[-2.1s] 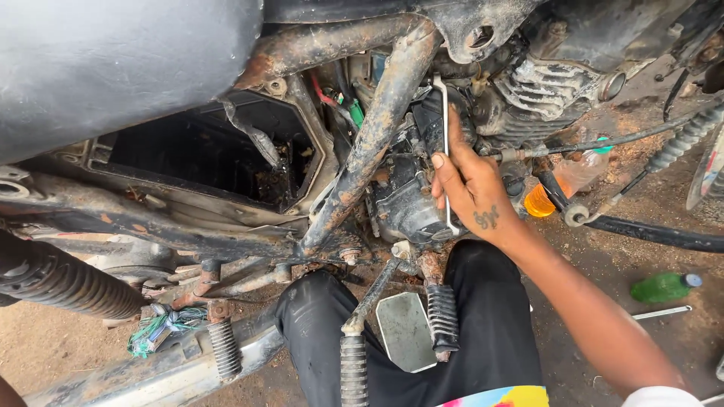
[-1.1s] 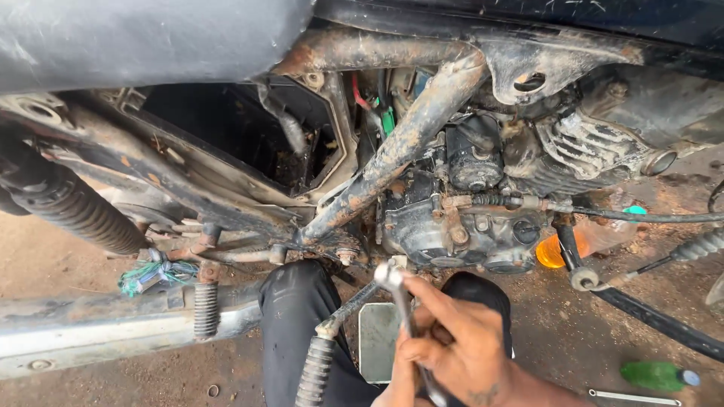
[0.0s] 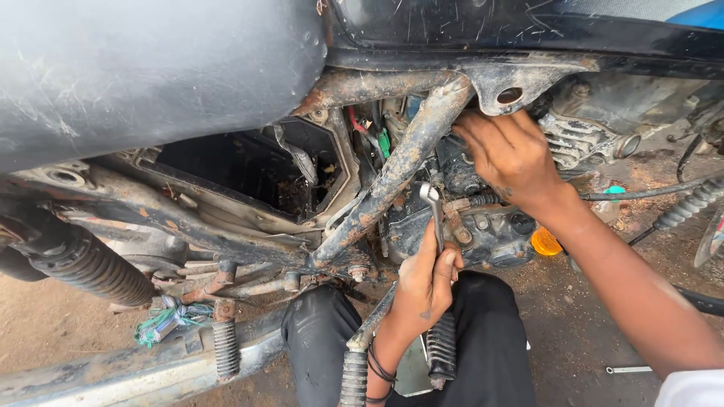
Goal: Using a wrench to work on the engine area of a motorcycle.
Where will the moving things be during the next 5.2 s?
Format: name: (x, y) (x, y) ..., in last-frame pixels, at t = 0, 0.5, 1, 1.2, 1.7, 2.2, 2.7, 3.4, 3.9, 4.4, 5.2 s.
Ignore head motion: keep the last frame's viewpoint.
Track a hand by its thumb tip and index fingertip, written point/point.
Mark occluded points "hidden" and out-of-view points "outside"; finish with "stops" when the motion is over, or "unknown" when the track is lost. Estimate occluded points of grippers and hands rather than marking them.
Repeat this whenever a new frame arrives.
silver offset ring wrench: (439, 249) (443, 262) (438, 265) (438, 279) (444, 267) (442, 267) (443, 261) (456, 195) (443, 168) (457, 188) (516, 155)
left hand: (452, 256)/(438, 212) (451, 263)/(438, 224) (448, 272)/(437, 235) (451, 273)/(442, 236) (449, 276)/(440, 239) (450, 276)/(440, 240) (451, 274)/(441, 235) (432, 305)/(415, 276) unknown
right hand: (464, 130)/(467, 119) (459, 126)/(464, 110) (473, 121)/(467, 97) (464, 124)/(464, 115) (485, 141)/(470, 117) (470, 126)/(466, 109) (467, 140)/(474, 115) (450, 132)/(451, 128) (444, 101)/(443, 107) (469, 122)/(471, 128) (469, 106)/(468, 105)

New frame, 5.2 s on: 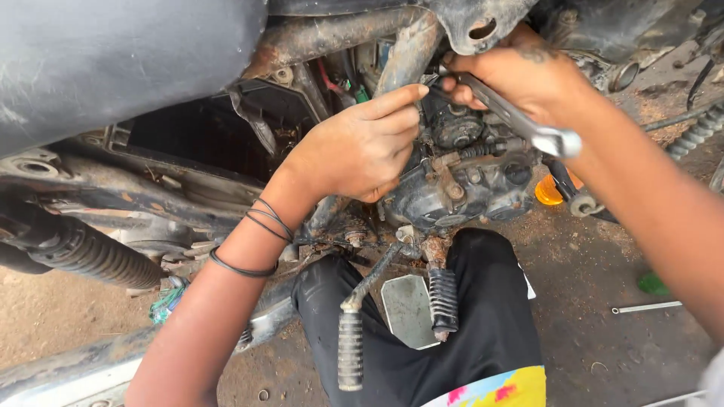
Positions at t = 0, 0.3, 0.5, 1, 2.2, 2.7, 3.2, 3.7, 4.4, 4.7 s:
silver offset ring wrench: (503, 110) (416, 160) (424, 136) (430, 141) (429, 143) (456, 161) (498, 117) (428, 141) (472, 137) (430, 141)
left hand: (391, 186)/(396, 140) (401, 169)/(405, 134) (418, 181)/(418, 138) (427, 156)/(395, 106) (409, 145)/(401, 105) (392, 143)/(389, 134) (401, 139)/(395, 105) (410, 140)/(399, 102) (405, 139)/(397, 104) (410, 141)/(402, 108)
right hand: (449, 62)/(448, 61) (422, 104)/(427, 107) (419, 92)/(424, 95) (428, 80)/(429, 82) (436, 82)/(440, 84) (440, 70)/(438, 70) (431, 71)/(436, 90) (436, 78)/(441, 85) (452, 53)/(448, 69) (437, 74)/(442, 78)

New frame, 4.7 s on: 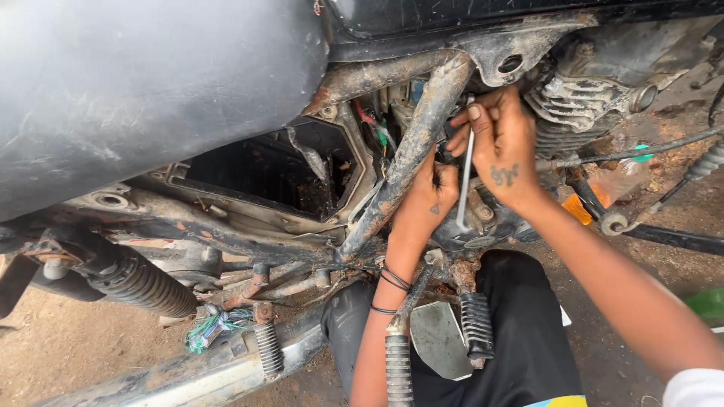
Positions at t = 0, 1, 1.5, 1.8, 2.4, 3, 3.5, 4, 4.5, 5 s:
silver offset ring wrench: (466, 166) (481, 171) (531, 158) (484, 173) (468, 166) (526, 144) (453, 152) (502, 153) (456, 155) (506, 134)
left hand: (443, 167)/(434, 137) (445, 170)/(433, 134) (448, 171)/(435, 131) (445, 166)/(430, 131) (433, 166)/(433, 169) (439, 164)/(433, 125) (431, 162)/(431, 135) (434, 161)/(424, 126) (432, 164)/(425, 124) (435, 156)/(422, 120)
right hand: (473, 104)/(477, 108) (479, 109)/(483, 113) (486, 93)/(480, 103) (489, 94)/(491, 92) (461, 98)/(468, 99) (473, 100)/(470, 119) (459, 99)/(466, 101) (462, 94)/(456, 97) (460, 94)/(467, 99) (461, 92)/(458, 109)

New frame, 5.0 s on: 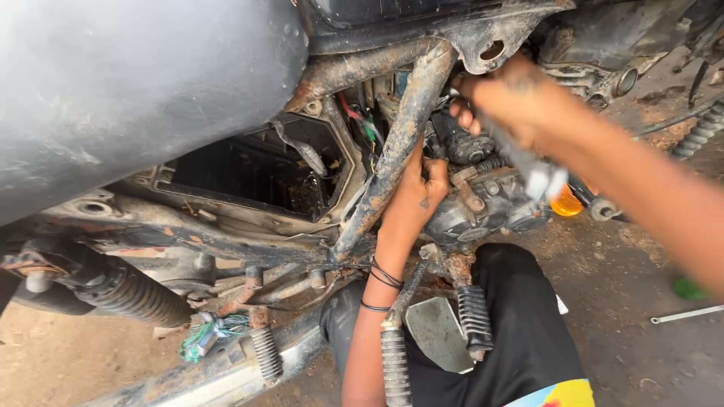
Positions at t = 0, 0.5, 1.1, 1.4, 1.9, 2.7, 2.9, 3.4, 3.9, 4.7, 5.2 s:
silver offset ring wrench: (503, 138) (450, 154) (466, 162) (441, 152) (486, 146) (459, 163) (445, 167) (436, 161) (507, 133) (444, 154) (513, 103)
left hand: (435, 161)/(421, 127) (432, 161)/(421, 122) (430, 156)/(417, 120) (427, 157)/(415, 120) (424, 159)/(412, 121) (420, 158)/(407, 113) (422, 158)/(409, 116) (421, 159)/(407, 114) (430, 153)/(418, 105) (426, 155)/(412, 110) (433, 156)/(417, 126)
right hand: (458, 99)/(456, 115) (456, 94)/(461, 99) (455, 88)/(452, 99) (448, 89)/(452, 94) (449, 92)/(451, 115) (450, 101)/(446, 108) (443, 103)/(446, 115) (435, 102)/(439, 113) (457, 91)/(458, 91) (443, 97)/(450, 110) (461, 87)/(461, 88)

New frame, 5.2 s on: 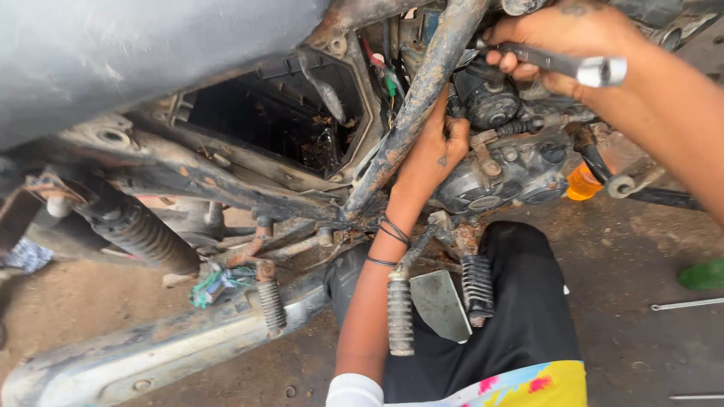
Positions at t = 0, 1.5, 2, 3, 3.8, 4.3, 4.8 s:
silver offset ring wrench: (543, 59) (474, 115) (512, 66) (619, 86) (502, 60) (473, 85) (475, 101)
left hand: (454, 112)/(441, 77) (448, 113)/(439, 68) (449, 113)/(440, 67) (456, 129)/(437, 54) outside (421, 115)/(434, 82) (410, 137)/(444, 80)
right hand: (489, 39)/(489, 40) (479, 122)/(483, 68) (512, 99)/(511, 39) (561, 153)/(598, 93) (486, 48)/(475, 52) (486, 36)/(488, 40) (484, 23)/(478, 33)

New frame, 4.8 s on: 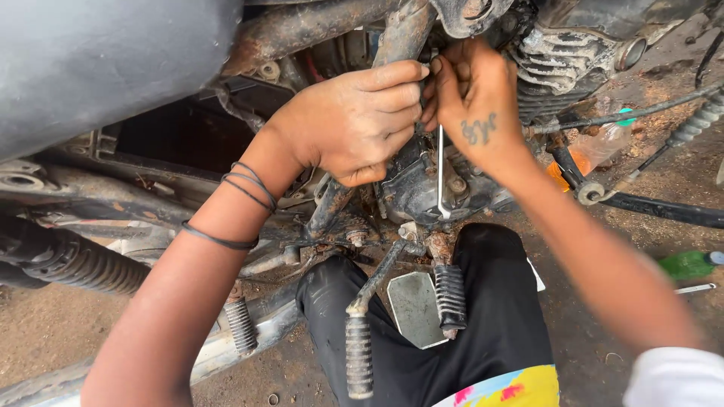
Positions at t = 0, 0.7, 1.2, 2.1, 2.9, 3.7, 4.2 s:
silver offset ring wrench: (440, 136) (449, 141) (467, 100) (494, 149) (452, 131) (484, 106) (506, 162)
left hand: (374, 179)/(405, 119) (373, 174)/(390, 122) (375, 164)/(391, 121) (382, 127)/(380, 33) (384, 122)/(376, 39) (372, 136)/(368, 44) (370, 129)/(369, 47)
right hand: (442, 56)/(438, 65) (507, 202)/(438, 168) (502, 204)/(500, 130) (505, 173)/(499, 117) (442, 169)/(447, 110) (463, 109)/(534, 25) (506, 156)/(498, 83)

